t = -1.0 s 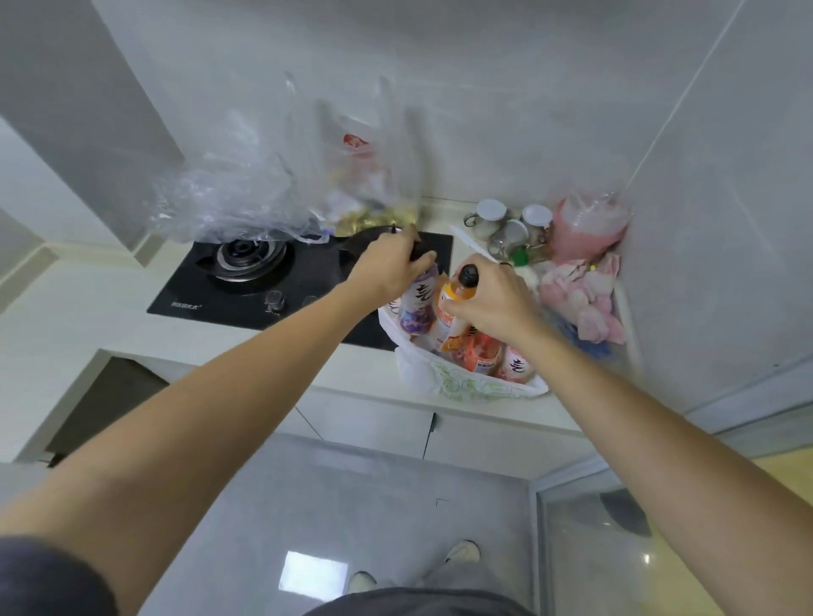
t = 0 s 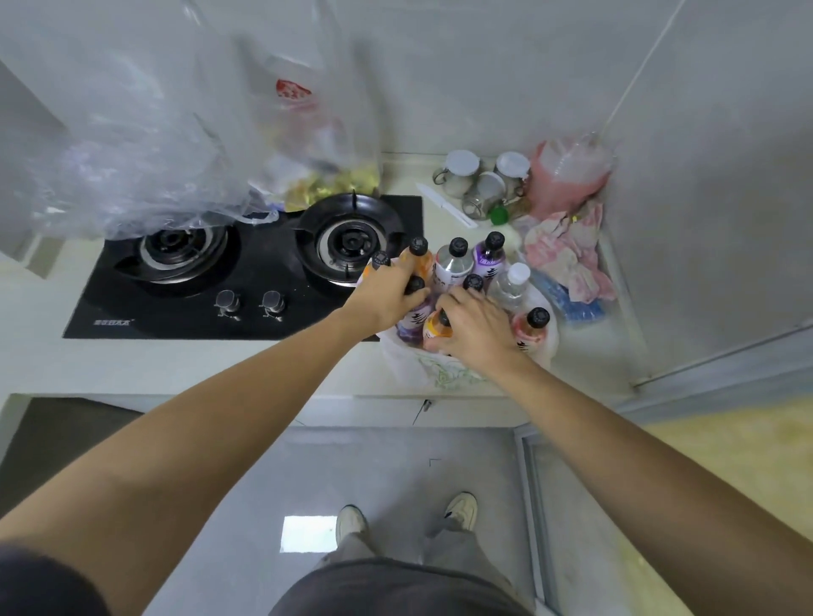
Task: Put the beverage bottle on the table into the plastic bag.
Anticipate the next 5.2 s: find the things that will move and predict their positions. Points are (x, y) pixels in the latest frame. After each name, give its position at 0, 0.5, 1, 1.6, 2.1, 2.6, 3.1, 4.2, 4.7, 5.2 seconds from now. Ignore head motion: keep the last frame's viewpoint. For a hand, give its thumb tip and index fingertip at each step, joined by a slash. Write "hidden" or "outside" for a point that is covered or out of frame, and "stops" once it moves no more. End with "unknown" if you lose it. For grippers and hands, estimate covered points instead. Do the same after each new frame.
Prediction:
white plastic bag with green print: (457, 361) (457, 361) (471, 355) (469, 354) (472, 356) (480, 350) (479, 349) (486, 335) (487, 315) (487, 271)
left hand: (426, 290)/(419, 260) (417, 300)/(417, 261) (392, 305)/(386, 311) (398, 322)/(389, 323) (385, 332)/(374, 321) (379, 321)/(379, 325) (397, 314)/(368, 334) (368, 265)/(351, 255) (383, 197)/(402, 188) (439, 103)/(473, 94)
right hand: (428, 345)/(441, 308) (435, 322)/(454, 304) (534, 248)/(535, 252) (524, 314)/(518, 309) (539, 298)/(534, 296) (560, 266)/(555, 272) (532, 285)/(549, 294) (546, 230)/(549, 240) (546, 166)/(540, 179) (569, 96)/(558, 111)

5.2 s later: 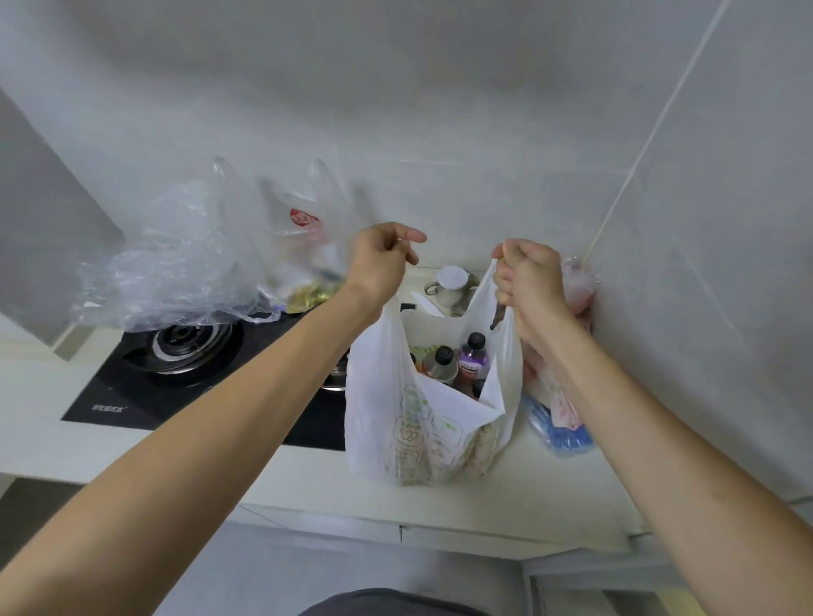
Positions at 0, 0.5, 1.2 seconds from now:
white plastic bag with green print: (432, 400) (468, 356) (481, 343)
left hand: (392, 248)/(419, 243) (437, 208)/(464, 200) (438, 208)/(458, 208)
right hand: (509, 246)/(495, 260) (552, 218)/(537, 227) (532, 217)/(522, 225)

